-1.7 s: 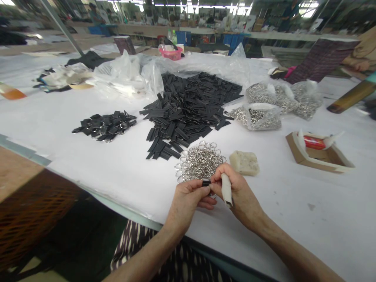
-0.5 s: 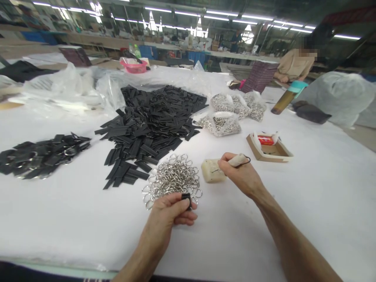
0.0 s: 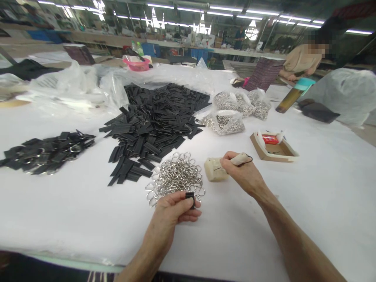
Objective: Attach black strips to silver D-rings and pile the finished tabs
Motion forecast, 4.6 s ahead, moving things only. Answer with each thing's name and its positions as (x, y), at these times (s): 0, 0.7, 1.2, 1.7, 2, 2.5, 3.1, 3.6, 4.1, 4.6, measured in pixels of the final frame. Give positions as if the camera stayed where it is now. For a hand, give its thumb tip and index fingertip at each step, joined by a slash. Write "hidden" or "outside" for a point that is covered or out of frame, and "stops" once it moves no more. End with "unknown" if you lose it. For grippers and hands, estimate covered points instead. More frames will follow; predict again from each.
white-handled needle tool: (236, 161) (229, 172) (226, 175) (240, 166) (238, 167) (233, 169) (223, 177) (218, 183) (217, 185) (216, 186)
folded black tab with D-ring: (190, 199) (193, 200) (194, 202) (193, 209) (190, 208) (175, 200) hidden hidden hidden hidden
bunch of black strips: (129, 168) (129, 168) (129, 168) (129, 168) (129, 168) (129, 168) (129, 168) (129, 176) (133, 170) (128, 175)
left hand: (196, 198)/(197, 202) (197, 203)/(200, 202) (199, 204)/(202, 206) (199, 208)/(200, 215) (194, 207)/(196, 214) (181, 201)/(182, 203) (97, 162)/(97, 162) (143, 183)/(143, 174) (151, 150)/(146, 143) (139, 176)/(141, 166)
right hand: (223, 160)/(228, 169) (212, 173)/(219, 185) (208, 177)/(213, 186) (222, 168)/(226, 178) (222, 166)/(225, 175) (214, 166)/(215, 175) (204, 176)/(204, 173) (200, 183)/(200, 178) (199, 183)/(199, 180) (197, 188)/(198, 181)

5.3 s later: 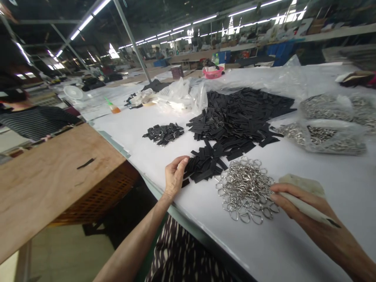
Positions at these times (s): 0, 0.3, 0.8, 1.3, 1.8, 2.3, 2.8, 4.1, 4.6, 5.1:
white-handled needle tool: (302, 206) (307, 209) (272, 230) (257, 236) (292, 216) (284, 220) (281, 227) (281, 216) (278, 237) (284, 229)
black strip: (186, 183) (186, 183) (188, 184) (221, 201) (245, 209) (256, 214) (249, 208) (252, 207) (244, 202) (247, 195)
silver D-ring: hidden hidden hidden (237, 211) (261, 199) (263, 199) (258, 200) (252, 205) (244, 198) (250, 201)
left hand: (186, 159)/(189, 159) (184, 168)/(185, 170) (185, 185)/(184, 186) (224, 202)/(225, 199) (250, 209)/(252, 211) (260, 217)/(264, 222) (249, 209)/(256, 204) (258, 209)/(262, 204) (245, 192)/(243, 195) (253, 194)/(253, 200)
right hand: (273, 196)/(270, 188) (275, 197)/(273, 190) (257, 216)/(249, 212) (244, 217)/(241, 221) (267, 200)/(268, 201) (271, 201)/(269, 205) (268, 205)/(260, 205) (259, 200)/(259, 200) (260, 209)/(253, 216) (257, 207)/(257, 204)

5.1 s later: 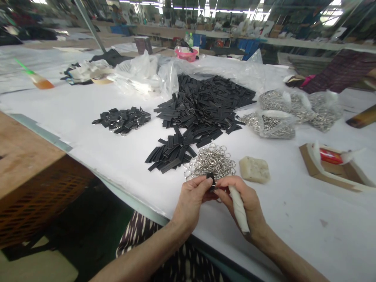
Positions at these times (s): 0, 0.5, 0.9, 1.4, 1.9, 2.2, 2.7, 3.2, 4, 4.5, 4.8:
white-handled needle tool: (238, 207) (240, 192) (244, 191) (244, 194) (243, 191) (242, 192) (240, 192) (238, 192) (253, 186) (303, 168) (295, 165)
black strip: (210, 181) (214, 182) (215, 183) (218, 185) (218, 184) (217, 185) (217, 185) (216, 185) (214, 186) (214, 179) (222, 181)
silver D-ring: (213, 186) (218, 185) (220, 184) (221, 196) (221, 195) (221, 195) (221, 195) (221, 195) (218, 193) hidden hidden
left hand: (216, 179)/(216, 185) (219, 187)/(223, 186) (218, 188)/(224, 188) (218, 189)/(222, 193) (222, 188)/(226, 190) (221, 189)/(223, 192) (221, 189)/(223, 192) (221, 190)/(224, 192) (220, 185)/(221, 190) (221, 179)/(220, 185) (229, 182)/(226, 187)
right hand: (218, 191)/(219, 188) (220, 186)/(226, 186) (224, 185)/(227, 178) (225, 187)/(228, 184) (224, 186)/(229, 184) (224, 185)/(227, 183) (223, 185)/(228, 184) (222, 185)/(226, 184) (230, 180)/(235, 180) (276, 156)/(275, 168) (273, 159)/(277, 169)

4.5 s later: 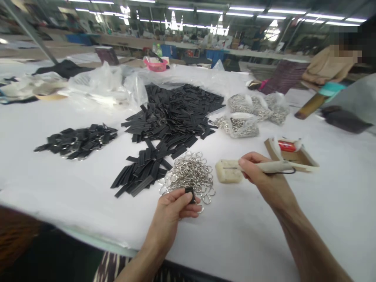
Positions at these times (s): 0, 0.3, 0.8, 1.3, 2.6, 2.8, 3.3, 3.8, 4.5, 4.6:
white-handled needle tool: (263, 168) (259, 165) (248, 166) (265, 167) (238, 182) (235, 180) (254, 169) (249, 169) (227, 192) (227, 193)
black strip: (190, 193) (195, 195) (200, 197) (201, 196) (205, 203) (206, 206) (203, 212) (198, 208) (98, 155) (91, 161)
silver D-ring: hidden hidden hidden hidden (208, 212) (209, 215) (203, 218) (196, 220) hidden hidden
left hand: (196, 192)/(197, 198) (204, 193)/(203, 199) (209, 195)/(209, 202) (206, 197)/(208, 203) (208, 203)/(212, 210) (210, 205)/(212, 213) (206, 213)/(207, 224) (199, 207)/(202, 217) (88, 156)/(83, 154) (81, 156)/(75, 152)
right hand: (241, 159)/(243, 170) (241, 162)/(245, 171) (234, 165)/(238, 172) (242, 163)/(247, 173) (218, 185)/(223, 192) (217, 184)/(223, 192) (252, 157)/(261, 169) (231, 166)/(236, 176) (208, 189)/(207, 183) (209, 189)/(208, 182)

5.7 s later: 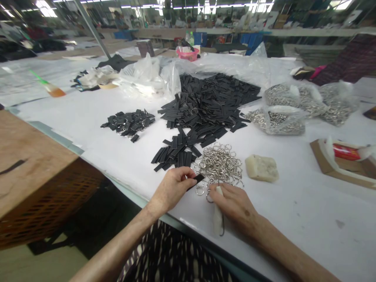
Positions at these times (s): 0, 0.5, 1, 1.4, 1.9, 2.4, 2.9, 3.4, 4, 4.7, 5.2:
white-handled needle tool: (219, 208) (251, 189) (248, 194) (252, 191) (249, 194) (236, 194) (206, 206) (211, 200) (194, 208) (202, 215) (193, 214)
black strip: (196, 181) (218, 185) (223, 191) (224, 192) (227, 194) (207, 201) (188, 206) (188, 197) (185, 197) (179, 191) (179, 189)
silver D-ring: (209, 197) (228, 175) (227, 175) (233, 171) (228, 176) (206, 179) (183, 186) (189, 180) (181, 185) (178, 187) (178, 186)
left hand: (196, 180)/(195, 183) (220, 183)/(219, 183) (228, 190)/(232, 198) (228, 189)/(231, 197) (229, 198)/(239, 195) (207, 196)/(221, 198) (190, 207)/(189, 203) (190, 194)/(192, 197) (187, 194)/(192, 187) (182, 189)/(185, 184) (178, 191)/(175, 184)
right hand: (216, 196)/(209, 198) (232, 176)/(235, 177) (234, 181)/(232, 180) (241, 176)/(237, 176) (235, 180)/(233, 181) (214, 180)/(215, 182) (192, 189)/(188, 191) (197, 185)/(194, 185) (191, 195)/(186, 197) (192, 195)/(188, 202) (189, 197)/(183, 208)

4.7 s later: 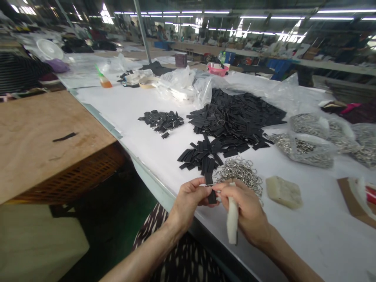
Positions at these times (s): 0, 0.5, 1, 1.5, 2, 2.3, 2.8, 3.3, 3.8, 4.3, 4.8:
white-handled needle tool: (233, 215) (222, 213) (231, 213) (235, 201) (235, 199) (234, 197) (236, 199) (234, 200) (233, 202) (235, 200) (254, 193)
silver D-ring: (210, 185) (207, 185) (212, 189) (218, 189) (218, 187) (220, 187) hidden hidden hidden hidden (213, 204)
left hand: (215, 187)/(214, 185) (206, 190)/(203, 183) (213, 183)/(210, 191) (221, 192)/(221, 191) (217, 190)/(218, 195) (217, 190)/(221, 195) (220, 194)/(224, 190) (220, 194)/(223, 198) (219, 195)/(222, 199) (221, 196)/(225, 198) (218, 193)/(220, 201)
right hand: (223, 195)/(220, 200) (219, 197)/(212, 205) (219, 194)/(217, 192) (223, 189)/(226, 190) (222, 188)/(226, 190) (222, 189)/(225, 187) (222, 190)/(227, 190) (221, 192)/(225, 192) (221, 192)/(225, 194) (223, 192)/(227, 193) (231, 185)/(240, 189)

